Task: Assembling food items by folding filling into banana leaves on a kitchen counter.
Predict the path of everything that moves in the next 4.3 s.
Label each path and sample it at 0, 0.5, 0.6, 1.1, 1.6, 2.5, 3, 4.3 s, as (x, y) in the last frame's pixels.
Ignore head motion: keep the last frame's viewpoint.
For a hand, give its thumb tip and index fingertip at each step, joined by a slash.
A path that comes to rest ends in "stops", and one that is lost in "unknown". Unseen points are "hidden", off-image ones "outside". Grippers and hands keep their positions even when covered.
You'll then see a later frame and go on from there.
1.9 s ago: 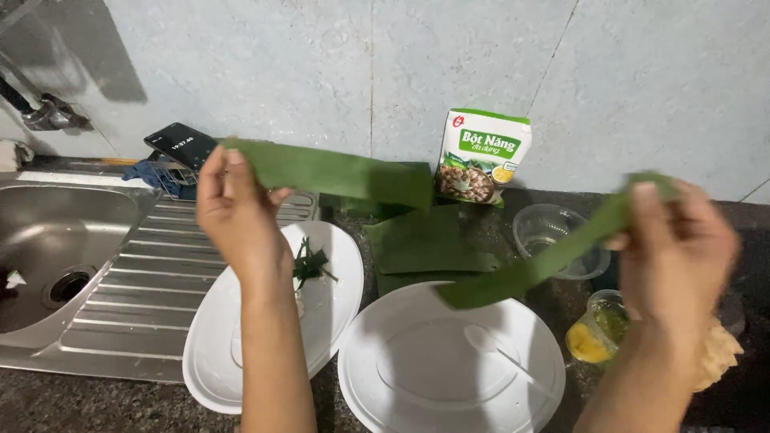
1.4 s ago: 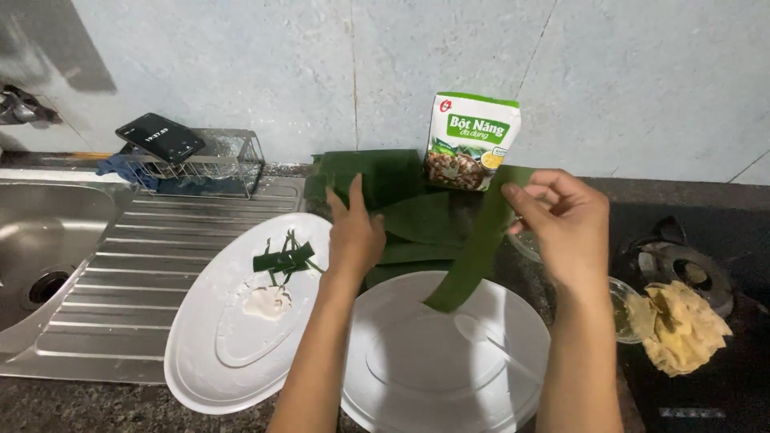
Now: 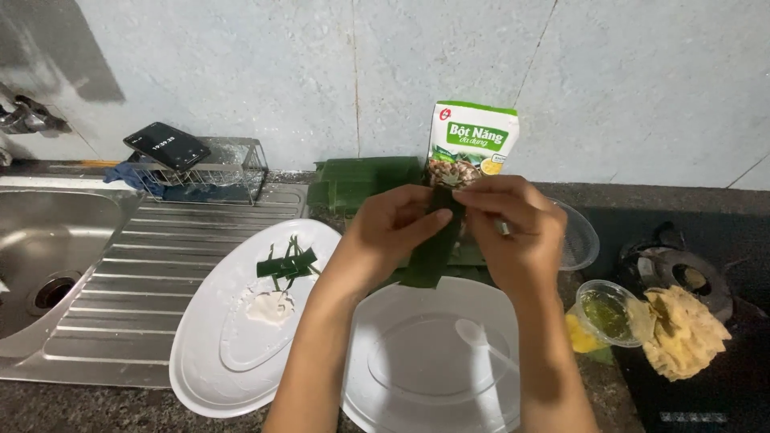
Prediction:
narrow banana leaf strip: (436, 236) (433, 232) (434, 235) (444, 230) (448, 236) (455, 246) (444, 250) (449, 340)
left hand: (447, 214)/(445, 209) (440, 222)/(434, 199) (443, 227)/(435, 200) (448, 227)/(466, 222) (451, 237)/(471, 250) (457, 251)/(456, 263) (451, 225)/(449, 245) (455, 294)/(448, 284)
right hand: (473, 201)/(462, 196) (464, 211)/(463, 185) (462, 207)/(464, 186) (473, 200)/(479, 178) (472, 205)/(470, 193) (469, 201)/(469, 199) (453, 208)/(452, 208) (476, 291)/(466, 281)

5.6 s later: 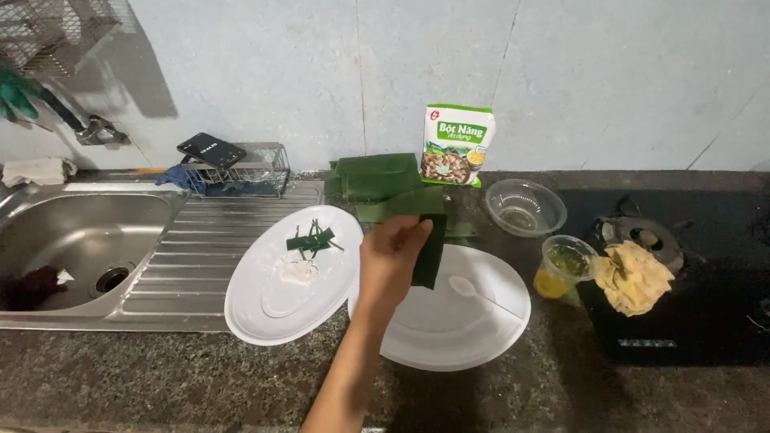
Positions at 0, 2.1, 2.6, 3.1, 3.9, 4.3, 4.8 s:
narrow banana leaf strip: (430, 250) (426, 263) (423, 261) (418, 255) (410, 262) (414, 260) (418, 267)
left hand: (429, 225)/(426, 225) (417, 238)/(423, 243) (418, 235)/(422, 237) (414, 226)/(416, 229) (404, 226)/(409, 235) (407, 228)/(413, 239) (410, 232)/(417, 244)

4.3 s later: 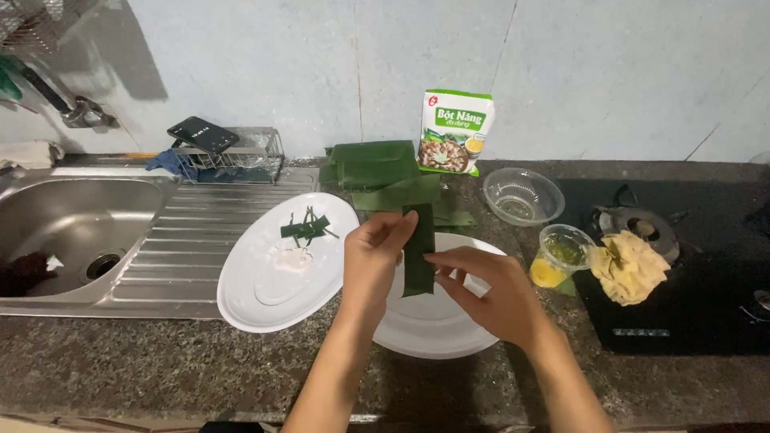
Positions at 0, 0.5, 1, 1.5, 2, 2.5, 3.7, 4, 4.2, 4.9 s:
narrow banana leaf strip: (419, 250) (423, 258) (424, 259) (425, 258) (431, 263) (438, 227) (436, 257) (435, 257) (432, 258) (427, 259)
left hand: (412, 217)/(418, 229) (415, 221)/(421, 234) (417, 223)/(423, 233) (418, 222)/(424, 231) (427, 229)/(429, 241) (440, 245)/(430, 227) (426, 247)/(430, 240) (432, 246)/(432, 242) (430, 243)/(432, 240) (426, 243)/(428, 240)
right hand: (445, 280)/(425, 258) (446, 279)/(433, 264) (448, 287)/(435, 266) (448, 285)/(437, 269) (444, 251)/(443, 213) (454, 223)/(462, 215) (443, 252)/(438, 234) (445, 248)/(440, 234) (446, 248)/(440, 233) (439, 249)/(437, 237)

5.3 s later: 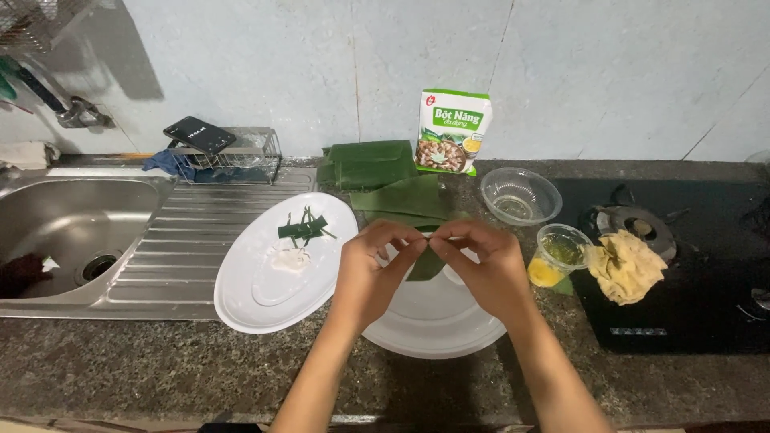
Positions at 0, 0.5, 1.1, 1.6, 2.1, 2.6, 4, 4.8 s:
narrow banana leaf strip: (426, 259) (423, 256) (421, 265) (423, 260) (429, 247) (436, 269) (432, 255) (437, 149)
left hand: (423, 243)/(423, 241) (419, 241)/(423, 240) (422, 241)/(419, 239) (423, 247)/(412, 236) (431, 242)/(421, 224) (432, 252)/(420, 225) (422, 245)/(428, 243) (420, 126)/(411, 150)
right hand: (435, 245)/(433, 233) (438, 242)/(432, 235) (440, 237)/(437, 231) (440, 238)/(441, 230) (437, 238)/(444, 235) (448, 236)/(453, 238) (439, 259)/(434, 254) (437, 142)/(432, 150)

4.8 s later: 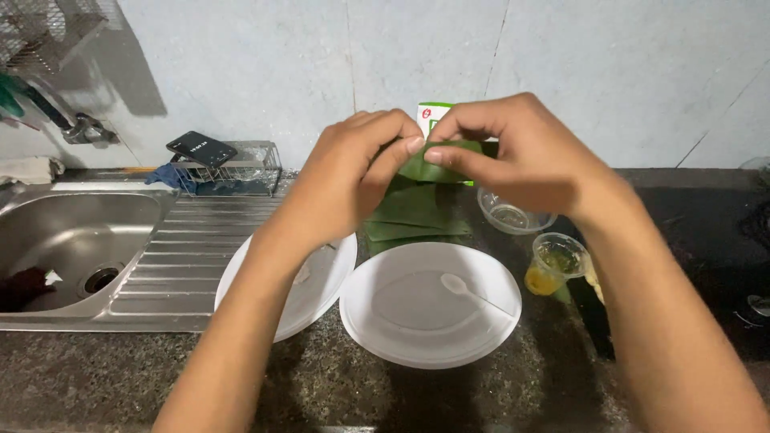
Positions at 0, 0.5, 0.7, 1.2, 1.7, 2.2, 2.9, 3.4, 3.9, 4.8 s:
narrow banana leaf strip: (431, 165) (432, 170) (434, 171) (435, 171) (439, 190) (427, 277) (432, 287) (422, 274) (424, 279) (391, 254)
left hand: (414, 143)/(407, 165) (420, 152)/(412, 173) (427, 152)/(412, 178) (429, 143)/(420, 177) (441, 210)/(417, 217) (425, 279)/(425, 274) (427, 304)/(424, 301) (422, 292)/(417, 291) (419, 292)/(413, 295) (406, 261)/(407, 263)
right hand: (431, 157)/(427, 165) (435, 163)/(434, 178) (439, 165)/(432, 176) (442, 158)/(434, 170) (438, 212)/(438, 217) (428, 280)/(422, 280) (438, 301)/(424, 303) (430, 287)/(417, 287) (432, 295)/(425, 293) (426, 248)/(433, 249)

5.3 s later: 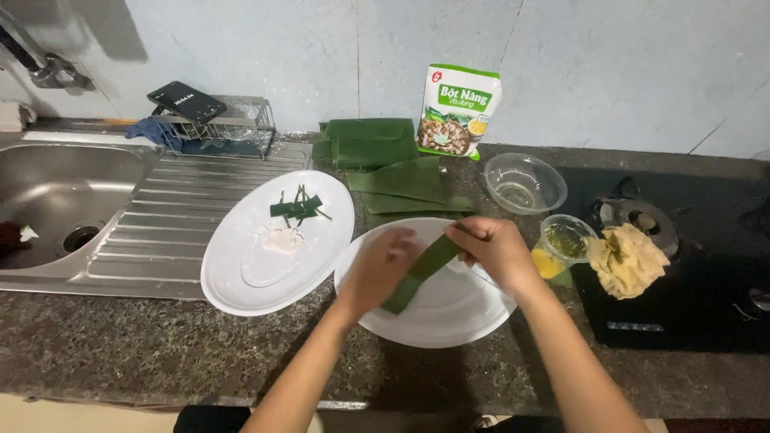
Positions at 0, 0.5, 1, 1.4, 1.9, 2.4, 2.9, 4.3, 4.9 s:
narrow banana leaf strip: (397, 243) (401, 257) (418, 262) (432, 255) (437, 260) (445, 271) stops
short torn banana leaf piece: (425, 267) (406, 284) stops
white plastic spoon: (481, 275) (469, 266) (513, 222) (538, 181) (531, 169) (472, 261) (469, 265) (471, 257) (459, 260)
left hand: (423, 247)/(411, 231) (390, 260)/(389, 256) (403, 255)/(406, 247) (416, 242)/(419, 237) (419, 251)/(418, 244) (428, 264)/(428, 260) (426, 265)/(424, 262) (424, 269)/(423, 262) (422, 269)/(417, 259)
right hand: (449, 235)/(447, 230) (469, 279)/(469, 260) (518, 234)/(514, 229) (553, 189)/(552, 189) (544, 179)/(549, 179) (484, 276)/(476, 275) (483, 277)/(473, 275) (480, 281)/(468, 279) (474, 278)/(463, 277)

